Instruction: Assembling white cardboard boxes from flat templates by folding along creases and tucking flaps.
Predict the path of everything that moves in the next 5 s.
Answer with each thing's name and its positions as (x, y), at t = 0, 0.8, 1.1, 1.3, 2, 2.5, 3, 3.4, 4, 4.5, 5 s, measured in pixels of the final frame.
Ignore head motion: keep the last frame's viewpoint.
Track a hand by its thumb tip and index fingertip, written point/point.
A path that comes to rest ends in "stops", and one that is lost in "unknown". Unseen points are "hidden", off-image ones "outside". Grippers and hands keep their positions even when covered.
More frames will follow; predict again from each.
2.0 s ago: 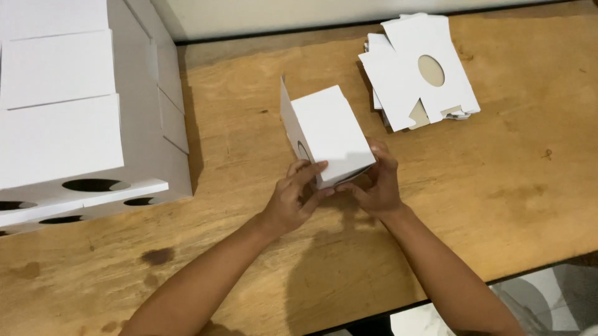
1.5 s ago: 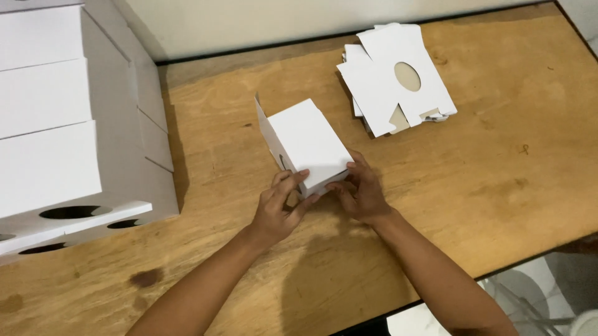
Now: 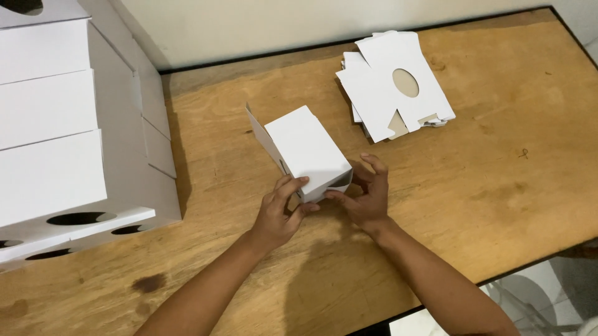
white cardboard box: (305, 155) (298, 153) (301, 154) (303, 150) (312, 162) (311, 161) (323, 177) (325, 183) (326, 178) (320, 165) (317, 167)
left hand: (314, 203)/(307, 176) (312, 204)/(298, 179) (309, 207)/(297, 183) (310, 202)/(295, 179) (306, 189)/(309, 181) (304, 192)/(271, 141) (319, 222)/(305, 180) (318, 219)/(306, 193) (325, 216)/(323, 193) (305, 198)/(293, 210) (313, 208)/(294, 178)
right hand: (326, 194)/(362, 155) (329, 189)/(343, 160) (325, 194)/(342, 162) (335, 187)/(342, 161) (325, 191)/(324, 177) (338, 190)/(329, 190) (361, 196)/(361, 158) (356, 209)/(345, 193) (347, 210)/(341, 190) (340, 193)/(332, 183) (333, 200)/(330, 185)

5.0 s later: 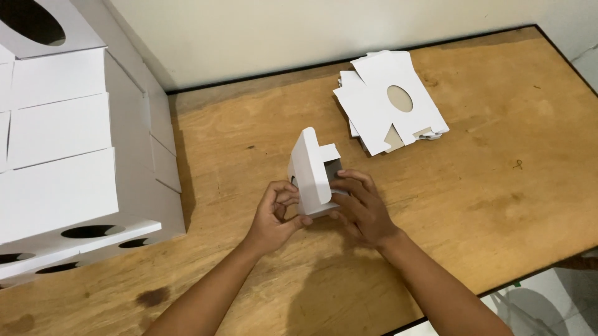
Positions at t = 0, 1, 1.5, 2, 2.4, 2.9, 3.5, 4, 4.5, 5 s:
white cardboard box: (315, 180) (316, 183) (316, 180) (315, 180) (319, 182) (321, 198) (316, 187) (311, 180) (311, 180) (319, 190)
left hand: (311, 220)/(292, 191) (314, 221)/(301, 194) (315, 221)/(316, 197) (316, 224)/(316, 200) (313, 223)/(316, 198) (296, 206)/(311, 189) (277, 190)/(286, 164) (321, 218)/(306, 190) (325, 223)/(304, 197) (330, 236)/(310, 205)
right hand: (330, 211)/(327, 197) (330, 208)/(325, 202) (326, 209)/(327, 193) (328, 211)/(327, 211) (330, 219)/(329, 202) (349, 208)/(340, 185) (327, 231)/(327, 207) (324, 217)/(330, 193) (325, 209)/(325, 199) (340, 204)/(362, 200)

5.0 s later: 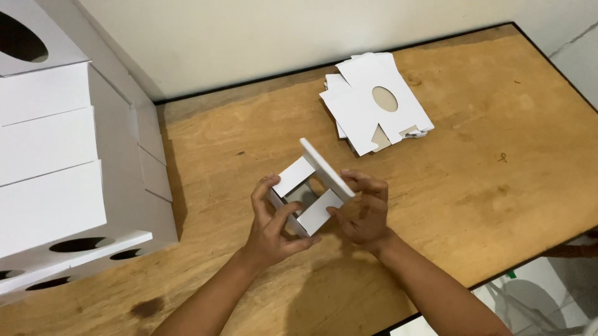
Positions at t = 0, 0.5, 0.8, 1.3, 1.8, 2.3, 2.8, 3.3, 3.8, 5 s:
white cardboard box: (308, 192) (305, 201) (304, 204) (309, 196) (310, 197) (314, 200) (316, 201) stops
left hand: (321, 238)/(300, 208) (321, 248)/(291, 206) (312, 234)/(273, 190) (307, 227)/(293, 188) (305, 222)/(289, 176) (310, 230)/(287, 174) (310, 233)/(291, 178) (305, 229)/(294, 181) (307, 227)/(297, 182) (308, 223)/(294, 182)
right hand: (329, 205)/(350, 201) (326, 236)/(319, 214) (322, 238)/(314, 217) (321, 226)/(319, 205) (323, 222)/(316, 212) (322, 225)/(318, 209) (329, 225)/(318, 217) (323, 227)/(315, 222) (309, 223)/(316, 219) (310, 223)/(314, 217)

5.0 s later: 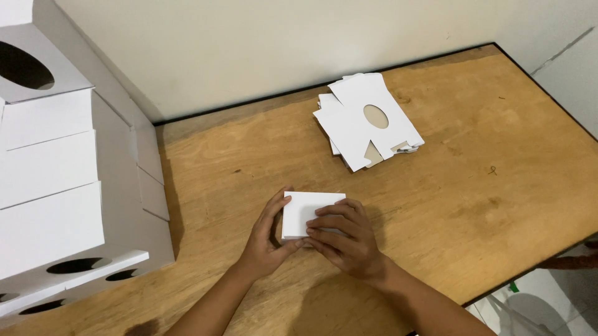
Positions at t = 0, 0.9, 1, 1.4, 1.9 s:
left hand: (304, 239)/(289, 198) (305, 236)/(289, 198) (305, 236)/(289, 198) (288, 230)/(301, 210) (287, 227)/(293, 207)
right hand: (305, 238)/(309, 232) (311, 236)/(303, 236) (309, 235)/(304, 238) (299, 246)/(300, 238) (317, 232)/(306, 235)

